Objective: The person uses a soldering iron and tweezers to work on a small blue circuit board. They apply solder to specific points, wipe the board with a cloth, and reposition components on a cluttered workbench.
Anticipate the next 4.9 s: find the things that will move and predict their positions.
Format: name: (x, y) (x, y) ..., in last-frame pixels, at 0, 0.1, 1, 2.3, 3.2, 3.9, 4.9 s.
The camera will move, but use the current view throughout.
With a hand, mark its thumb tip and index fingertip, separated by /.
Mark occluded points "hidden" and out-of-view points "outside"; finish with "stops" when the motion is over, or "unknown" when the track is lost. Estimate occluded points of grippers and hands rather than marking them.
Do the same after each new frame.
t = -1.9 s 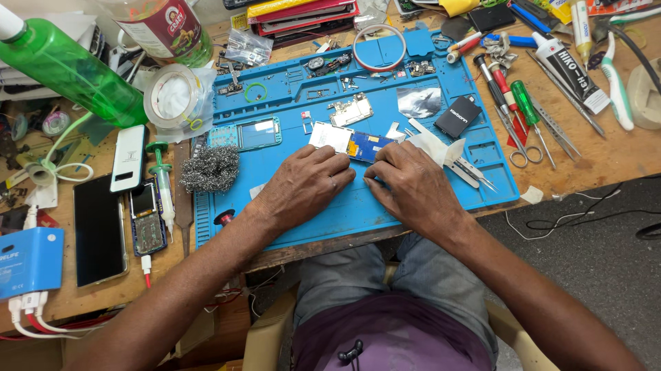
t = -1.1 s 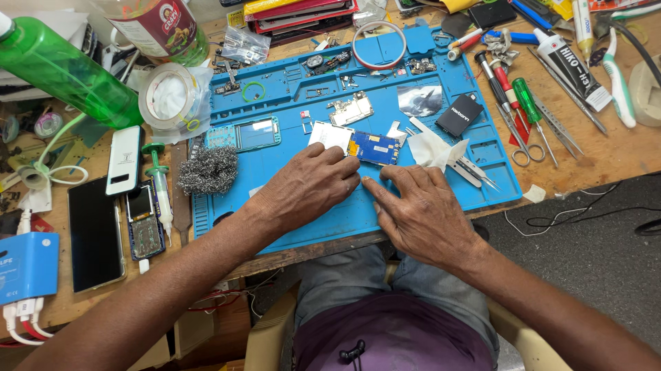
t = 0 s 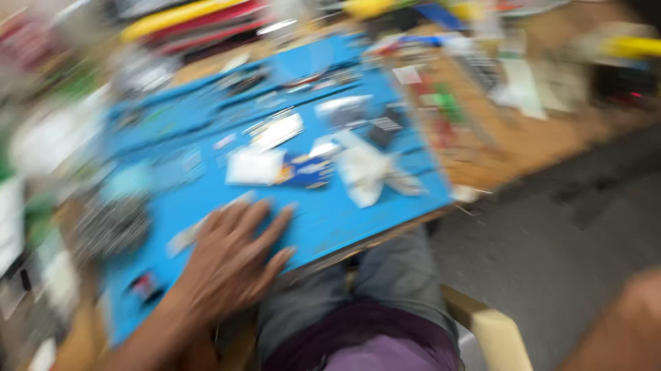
yellow soldering iron: hidden outside hidden (341, 254) (337, 258) (343, 254) (364, 231)
left hand: (288, 252)/(287, 208) (287, 255)/(285, 211) (285, 273)/(265, 223) (291, 276)/(269, 224) (289, 274)/(268, 223) stops

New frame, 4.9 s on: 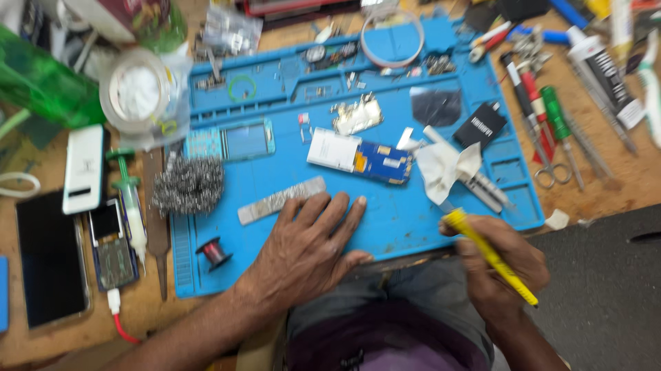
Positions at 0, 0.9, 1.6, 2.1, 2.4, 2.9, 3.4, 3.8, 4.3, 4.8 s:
yellow soldering iron: (483, 247) (639, 86) (425, 165) (436, 184) (401, 204) (433, 173) (353, 165) (383, 145) (393, 134) (396, 127)
blue circuit board with white display: (359, 158) (359, 158) (359, 158) (379, 174) (359, 192) (353, 208) stops
left hand: (369, 259)/(358, 201) (361, 247)/(363, 192) (337, 224)/(337, 180) (318, 209)/(313, 186) (321, 194)/(320, 171) (331, 190)/(319, 163) (336, 188)/(320, 162) (333, 188)/(328, 159) (349, 200)/(327, 161) (345, 192)/(323, 160)
right hand: (464, 237)/(469, 220) (601, 119)/(648, 44) (404, 205)/(406, 144) (389, 216)/(427, 156) (352, 241)/(395, 182) (390, 208)/(414, 145) (353, 203)/(324, 159) (355, 191)/(352, 119) (357, 184)/(367, 104) (371, 174)/(370, 104)

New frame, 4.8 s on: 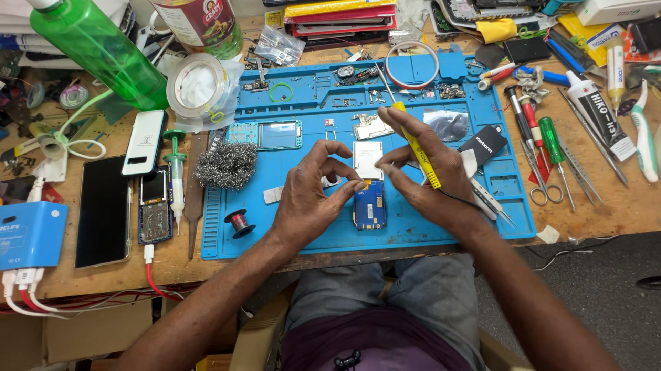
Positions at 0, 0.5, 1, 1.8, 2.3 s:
yellow soldering iron: (410, 132) (357, 149) (347, 150) (398, 158) (402, 154)
left hand: (363, 186)/(347, 155) (357, 195)/(333, 180) (356, 192)/(335, 177) (368, 189)/(360, 177) (365, 188)/(362, 177)
right hand: (386, 172)/(390, 110) (396, 170)/(334, 139) (394, 170)/(319, 136) (379, 199)/(381, 140) (379, 191)/(388, 135)

